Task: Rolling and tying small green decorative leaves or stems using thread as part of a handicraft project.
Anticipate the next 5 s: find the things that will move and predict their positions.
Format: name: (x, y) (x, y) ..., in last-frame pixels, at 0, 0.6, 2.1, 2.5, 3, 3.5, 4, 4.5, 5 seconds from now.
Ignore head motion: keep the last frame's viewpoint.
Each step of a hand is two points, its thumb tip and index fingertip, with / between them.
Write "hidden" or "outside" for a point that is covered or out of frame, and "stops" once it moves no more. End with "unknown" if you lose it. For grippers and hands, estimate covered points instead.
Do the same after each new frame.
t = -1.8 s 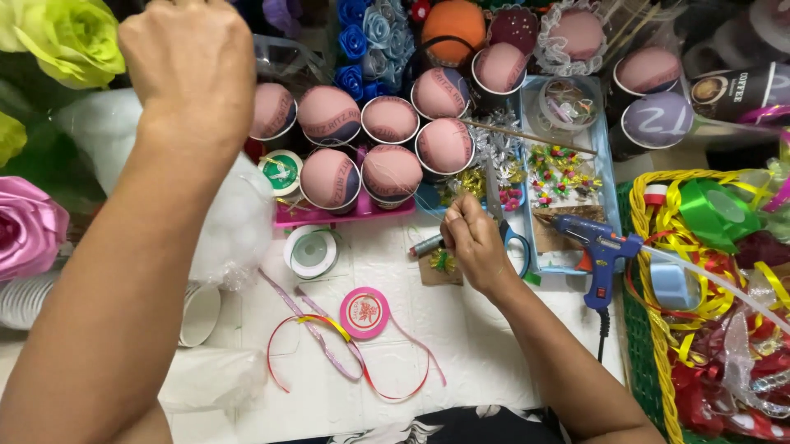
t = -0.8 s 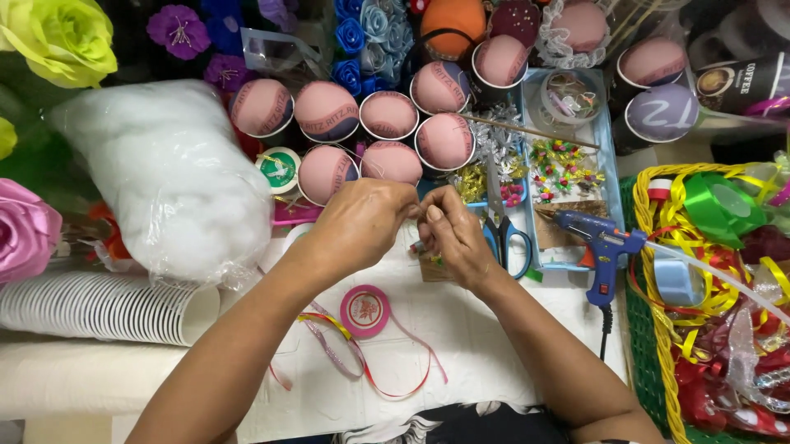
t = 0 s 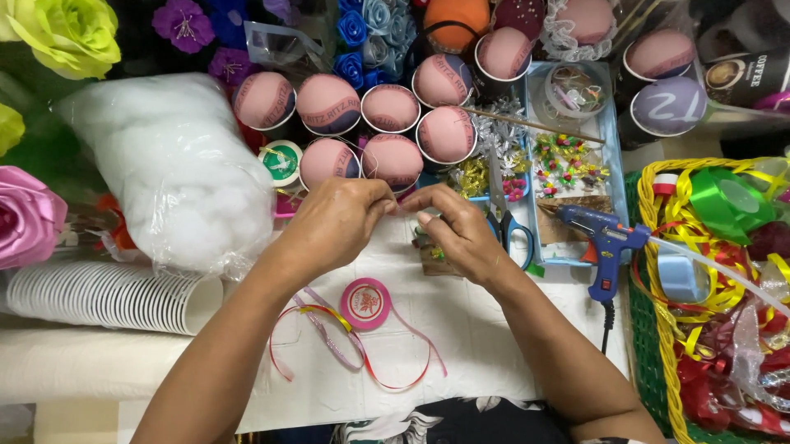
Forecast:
light green thread spool: (423, 233) (423, 233) (411, 239) (414, 235) hidden hidden hidden (422, 207) (422, 207)
thin pale thread strand: (399, 205) (405, 199) (396, 194) (401, 201) (402, 193) (410, 233) (415, 218) (417, 212) (402, 216)
left hand: (388, 202)/(383, 211) (390, 204)/(385, 215) (380, 174)/(390, 187) (388, 182)/(395, 197) (384, 176)/(390, 194) (383, 230)/(388, 173) (412, 225)/(410, 217) (405, 212)/(412, 215) (394, 211)/(401, 214)
right hand: (418, 216)/(405, 210) (421, 199)/(413, 206) (407, 218)/(400, 228) (414, 209)/(401, 216) (418, 206)/(412, 220) (419, 206)/(416, 220) (417, 216)/(422, 222) (495, 243)/(501, 225) (505, 260)/(511, 218)

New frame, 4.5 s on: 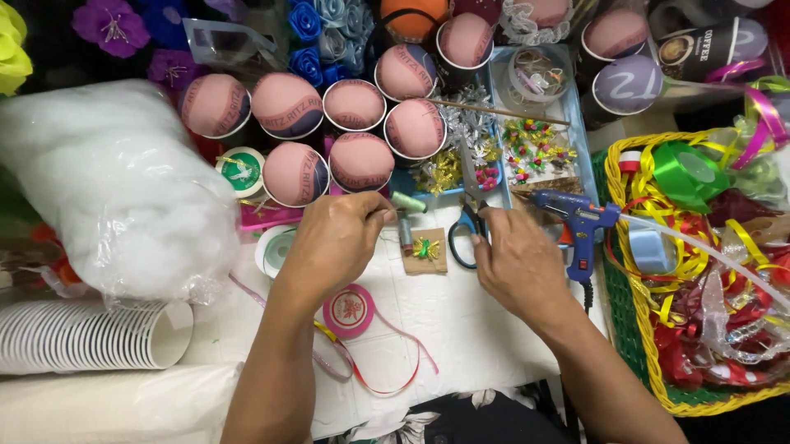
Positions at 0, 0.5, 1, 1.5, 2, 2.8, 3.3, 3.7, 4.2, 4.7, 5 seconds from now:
blue-handled scissors: (473, 206) (472, 215) (471, 286) (442, 288) (437, 283) (437, 285) (434, 285) (479, 212) (471, 216) (449, 243) (449, 243)
left hand: (383, 214)/(390, 215) (371, 213)/(379, 216) (374, 211)/(372, 219) (378, 219)/(382, 227) (379, 215)/(375, 230) (382, 216)/(380, 225) (376, 212)/(389, 218) (381, 204)/(393, 212) stops
right hand: (476, 235)/(480, 217) (487, 251)/(489, 209) (479, 328)/(469, 302) (465, 306)/(438, 325) (451, 304)/(437, 317) (454, 311)/(436, 319) (449, 311)/(433, 318) (486, 249)/(493, 236) (484, 232)/(499, 210) (419, 179)/(461, 124) (415, 166)/(448, 112)

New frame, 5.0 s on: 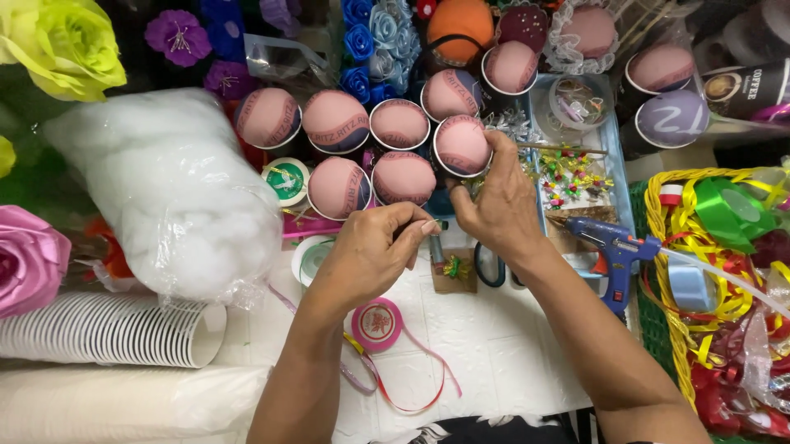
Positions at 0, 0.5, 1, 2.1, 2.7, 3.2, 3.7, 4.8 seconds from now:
thin pale thread strand: (436, 226) (437, 226) (433, 219) (437, 212) (430, 216) (433, 221) (449, 238) (453, 223)
left hand: (429, 223)/(436, 235) (431, 222)/(437, 236) (425, 216)/(434, 231) (428, 209)/(435, 229) (428, 213)/(435, 227) (433, 218)/(434, 226) (452, 235)/(450, 242) (447, 217)/(449, 238)
right hand: (454, 184)/(491, 134) (453, 172)/(507, 126) (439, 182)/(473, 130) (450, 211)/(444, 221) (435, 214)/(436, 208) (434, 227)/(444, 224) (452, 240)/(457, 242) (474, 228)/(468, 236)

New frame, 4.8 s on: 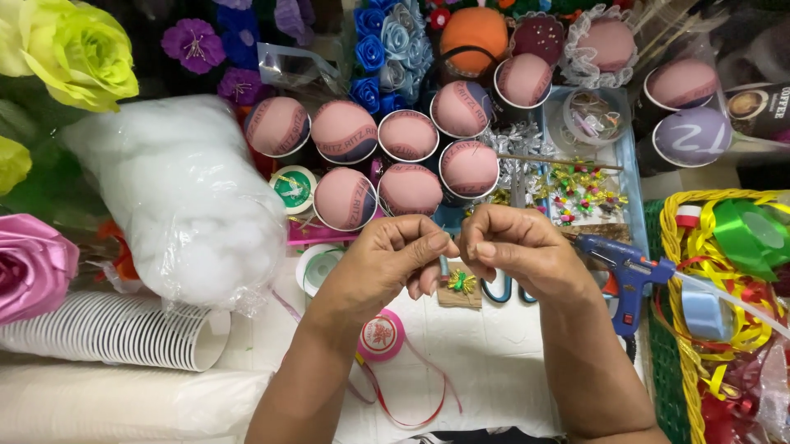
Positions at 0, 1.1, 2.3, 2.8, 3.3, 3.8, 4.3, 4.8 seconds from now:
thin pale thread strand: (457, 242) (455, 233) (473, 255) (473, 257) (470, 255) (458, 232) (451, 235) (451, 232)
left hand: (451, 236)/(452, 256) (455, 231)/(452, 255) (464, 256)/(458, 269) (469, 262)/(463, 275) (465, 260)/(462, 273) (451, 233)/(453, 252) stops
right hand: (478, 248)/(471, 255) (469, 231)/(461, 243) (540, 201)/(516, 208) (520, 198)/(487, 209) (518, 194)/(484, 209) (485, 230)/(473, 223) (457, 241)/(455, 246) (462, 234)/(456, 239)

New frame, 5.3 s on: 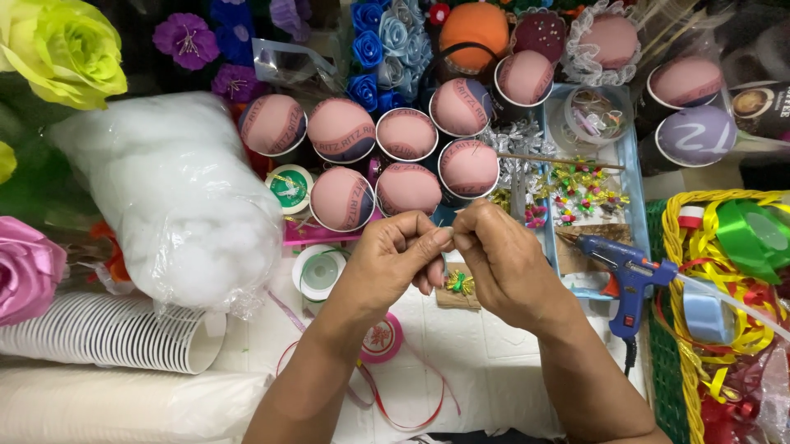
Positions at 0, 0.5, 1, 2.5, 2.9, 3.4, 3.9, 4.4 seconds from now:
thin pale thread strand: (451, 231) (449, 224) (450, 224) (450, 225) (463, 229) (446, 258) (449, 265) (452, 265)
left hand: (449, 231)/(448, 251) (448, 225)/(447, 246) (446, 224)/(445, 244) (448, 226)/(447, 244) (451, 242)/(453, 252) (440, 259)/(436, 261) (446, 267)/(437, 269) (447, 271)/(436, 275)
right hand: (461, 231)/(455, 241) (455, 230)/(452, 238) (459, 227)/(454, 239) (460, 225)/(456, 233) (492, 206)/(487, 216) (585, 436)/(521, 435) (521, 441)/(486, 425) (459, 261)/(455, 257)

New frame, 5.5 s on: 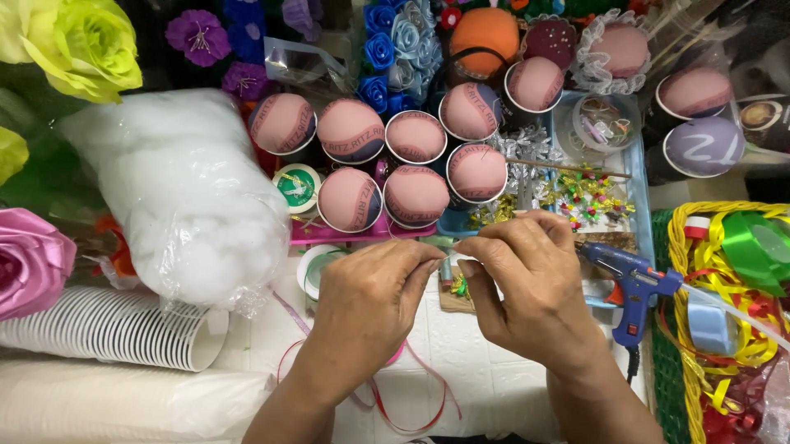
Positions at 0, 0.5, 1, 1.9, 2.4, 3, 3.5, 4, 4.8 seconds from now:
thin pale thread strand: (451, 253) (453, 259) (460, 243) (449, 237) (449, 238) (448, 236) (450, 238) (451, 241) (431, 242)
left hand: (436, 260)/(441, 259) (437, 254)/(441, 251) (460, 261)/(462, 265) (442, 235)/(446, 242) (442, 236)/(447, 238) (438, 234)/(448, 235) (440, 239)/(443, 248) (426, 231)/(432, 247) (412, 242)/(420, 254)
right hand: (467, 258)/(462, 245) (465, 266)/(469, 277) (467, 229)/(459, 233) (459, 241)/(448, 260) (450, 251)/(451, 254) (456, 247)/(464, 241) (460, 235)/(442, 233) (477, 241)/(468, 258) (484, 233)/(452, 218)

